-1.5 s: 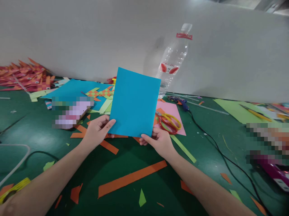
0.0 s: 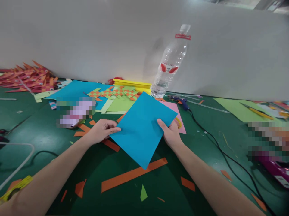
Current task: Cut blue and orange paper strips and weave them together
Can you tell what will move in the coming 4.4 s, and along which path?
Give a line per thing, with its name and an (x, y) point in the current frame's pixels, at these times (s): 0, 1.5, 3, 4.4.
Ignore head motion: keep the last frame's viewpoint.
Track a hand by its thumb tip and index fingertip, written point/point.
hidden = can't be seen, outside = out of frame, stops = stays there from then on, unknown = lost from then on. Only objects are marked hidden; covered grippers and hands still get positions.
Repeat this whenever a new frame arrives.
blue paper sheet: (144, 128) (114, 137) (117, 136) (120, 133)
scissors with red and yellow handles: (178, 122) (164, 116) (167, 110) (168, 109)
left hand: (121, 129)/(111, 134) (130, 151)/(137, 136) (133, 153)/(136, 150) (133, 156)/(138, 142)
right hand: (157, 119)/(156, 119) (166, 119)/(168, 115) (167, 116)/(171, 109) (168, 116)/(173, 109)

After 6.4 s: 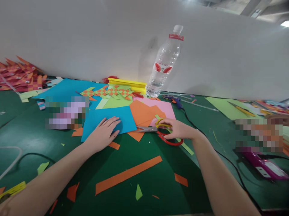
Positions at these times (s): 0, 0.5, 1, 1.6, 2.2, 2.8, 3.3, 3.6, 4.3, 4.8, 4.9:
scissors with red and yellow handles: (160, 130) (160, 131) (156, 130) (154, 130) (149, 131) (145, 133) (143, 134) (147, 133) (144, 134) (141, 136) (141, 135)
left hand: (119, 130)/(121, 122) (119, 130)/(120, 122) (119, 130)/(120, 123) (115, 127)/(122, 122) (111, 127)/(121, 122) (110, 126)/(121, 120) (108, 127)/(120, 121) (115, 124)/(123, 120) (109, 127)/(121, 124) stops
right hand: (164, 136)/(157, 127) (164, 137)/(156, 127) (161, 137)/(153, 126) (161, 135)/(152, 127) (155, 137)/(147, 128) (149, 140)/(143, 131) (147, 141)/(141, 132) (151, 140)/(145, 132) (149, 141)/(142, 133) (146, 142)/(140, 132) (145, 142)/(140, 132)

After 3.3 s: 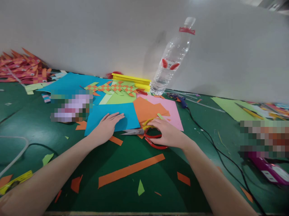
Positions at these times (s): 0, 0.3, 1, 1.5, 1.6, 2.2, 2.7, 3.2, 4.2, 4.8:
blue paper sheet: (112, 118) (118, 120) stops
scissors with red and yellow handles: (147, 132) (150, 131) (148, 132) (145, 133) (144, 133) (142, 135) (142, 137) (138, 137) (139, 136) (136, 138)
left hand: (112, 123)/(124, 118) (119, 121)/(127, 117) (112, 123)/(125, 121) (112, 123)/(125, 121) (112, 123)/(125, 121) (113, 122)/(125, 121) (114, 122)/(125, 120) (114, 122)/(125, 120) (112, 121)/(124, 120) (117, 120)/(124, 120)
right hand: (151, 139)/(145, 130) (155, 138)/(149, 130) (152, 139)/(145, 131) (150, 139)/(144, 130) (149, 140)/(144, 130) (144, 141)/(141, 133) (147, 145)/(142, 133) (142, 145)/(139, 135) (143, 144)/(139, 133) (140, 146)/(136, 136)

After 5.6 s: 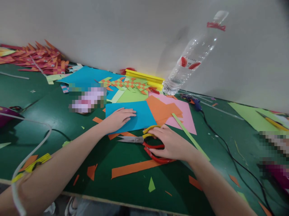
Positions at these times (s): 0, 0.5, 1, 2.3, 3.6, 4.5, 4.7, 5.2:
scissors with red and yellow handles: (146, 140) (153, 136) (154, 137) (154, 137) (146, 136) (143, 137) (140, 137) (141, 142)
right hand: (152, 149)/(146, 137) (158, 144)/(155, 134) (159, 145)/(154, 135) (159, 144)/(154, 133) (149, 142)/(147, 133) (146, 144)/(145, 136) (144, 145)/(143, 136) (147, 148)/(143, 141)

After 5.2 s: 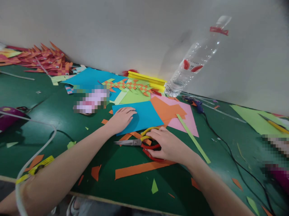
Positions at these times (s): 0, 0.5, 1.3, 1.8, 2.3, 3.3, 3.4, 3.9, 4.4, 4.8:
blue paper sheet: (136, 118) (136, 117) (136, 114) (143, 109) (135, 108) (141, 112) (149, 109) (162, 104) stops
scissors with red and yellow handles: (144, 143) (177, 113) (178, 117) (180, 119) stops
left hand: (132, 116)/(137, 114) (133, 119)/(136, 112) (130, 124)/(134, 125) (131, 111)/(131, 110) unknown
right hand: (150, 150)/(146, 142) (177, 119)/(181, 114) (170, 122)/(169, 114) (145, 157)/(137, 158) (152, 116)/(152, 103) (139, 127)/(138, 119) (143, 123)/(142, 117) (151, 116)/(152, 112) stops

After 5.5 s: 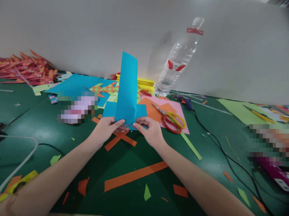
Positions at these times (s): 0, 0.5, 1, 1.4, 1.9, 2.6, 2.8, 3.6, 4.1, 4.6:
blue paper sheet: (127, 93) (134, 101) (144, 98) (146, 100) (147, 109) (144, 109) (142, 109) (149, 113) (148, 119) (135, 116)
left hand: (128, 121)/(126, 125) (132, 126)/(127, 132) (134, 127)/(130, 131) (135, 130)/(134, 137) (135, 135)/(131, 144) (138, 140)/(132, 149) (134, 134)/(127, 148) (130, 131)/(124, 147) (128, 139)/(113, 154) (124, 130)/(109, 143)
right hand: (134, 124)/(135, 123) (134, 124)/(134, 122) (133, 125)/(136, 129) (133, 124)/(137, 131) (134, 129)/(139, 139) (129, 128)/(137, 141) (126, 125)/(135, 138) (126, 127)/(133, 139) (137, 127)/(145, 134) (161, 113)/(164, 120)

